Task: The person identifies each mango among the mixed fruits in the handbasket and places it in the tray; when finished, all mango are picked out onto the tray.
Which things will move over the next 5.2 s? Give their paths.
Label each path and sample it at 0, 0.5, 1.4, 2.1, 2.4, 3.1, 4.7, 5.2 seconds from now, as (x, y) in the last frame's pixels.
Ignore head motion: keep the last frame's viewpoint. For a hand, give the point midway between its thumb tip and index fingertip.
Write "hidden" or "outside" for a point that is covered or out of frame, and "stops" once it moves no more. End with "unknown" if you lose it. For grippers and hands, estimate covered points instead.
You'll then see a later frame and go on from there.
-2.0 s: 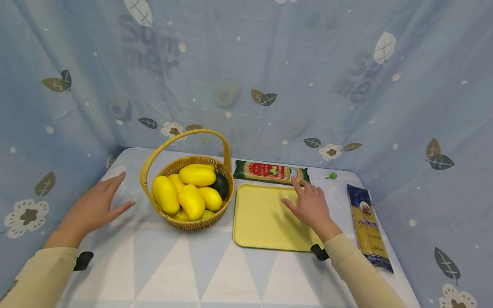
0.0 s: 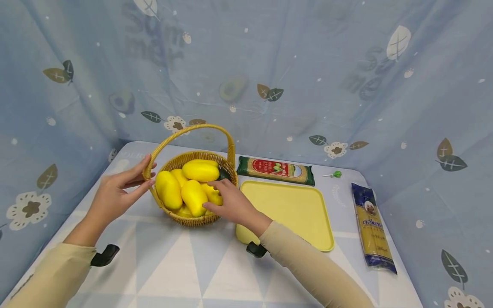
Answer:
yellow mango: (194, 198) (193, 195) (192, 194) (191, 194) (191, 194) (219, 186) (253, 190) (256, 189)
right hand: (203, 194) (189, 194) (190, 195) (190, 196) (191, 195) (219, 188) (250, 192) (251, 190)

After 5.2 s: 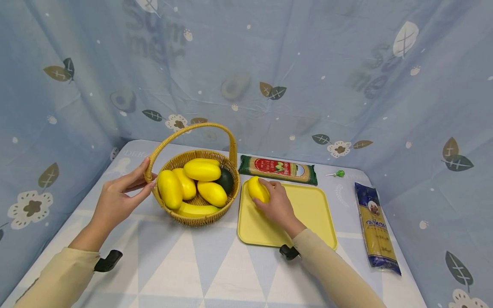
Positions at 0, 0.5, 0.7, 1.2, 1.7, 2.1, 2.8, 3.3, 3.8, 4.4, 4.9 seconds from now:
yellow mango: (203, 169) (203, 169) (203, 169) (203, 169) (201, 169) (200, 170) (199, 172) (214, 179) (253, 183) (292, 191) (291, 194)
right hand: (253, 190) (251, 185) (244, 184) (219, 175) (201, 166) (198, 170) (197, 176) (213, 180) (252, 186) (291, 193) (291, 196)

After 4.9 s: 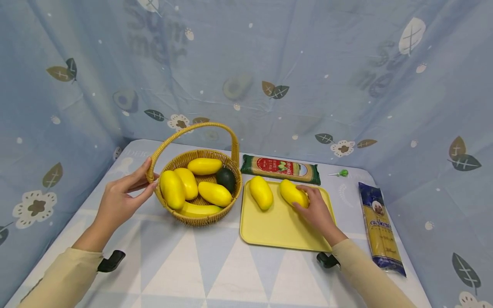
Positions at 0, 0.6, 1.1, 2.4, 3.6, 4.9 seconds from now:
right hand: (294, 196) (293, 195) (289, 192) (206, 188) (165, 187) (175, 187)

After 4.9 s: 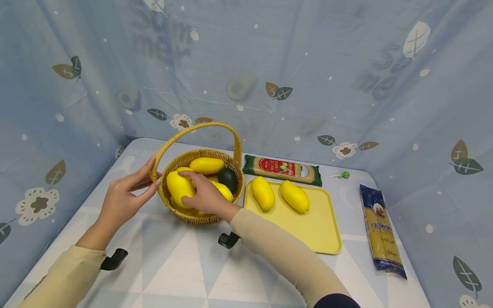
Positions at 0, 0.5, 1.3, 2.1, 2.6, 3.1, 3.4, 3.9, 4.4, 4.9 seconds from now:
yellow mango: (180, 189) (198, 186) (250, 191) (313, 197) (325, 200) stops
right hand: (178, 186) (196, 182) (249, 188) (314, 193) (325, 195) (325, 194) (328, 194) (330, 191) (306, 187) (265, 187)

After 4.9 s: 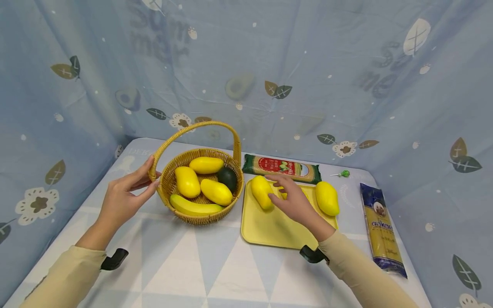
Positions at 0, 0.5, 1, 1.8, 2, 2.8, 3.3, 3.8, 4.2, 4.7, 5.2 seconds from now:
yellow mango: (216, 192) (216, 192) (214, 191) (212, 193) (211, 193) (218, 187) (244, 195) (261, 217) (260, 223) stops
right hand: (265, 186) (224, 189) (211, 189) (208, 193) (208, 194) (217, 188) (244, 196) (260, 216) (259, 223) (260, 224) (265, 215)

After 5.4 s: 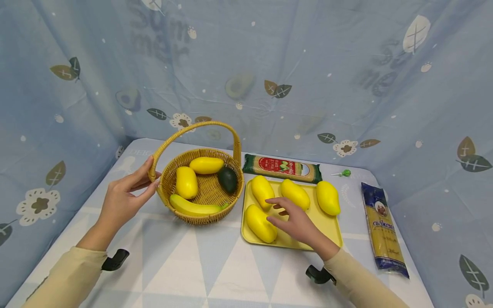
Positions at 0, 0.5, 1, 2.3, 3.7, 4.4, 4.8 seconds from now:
yellow mango: (186, 182) (186, 182) (186, 182) (185, 185) (222, 188) (275, 207) (292, 217)
right hand: (264, 210) (246, 192) (208, 177) (176, 184) (216, 188) (269, 206) (286, 216)

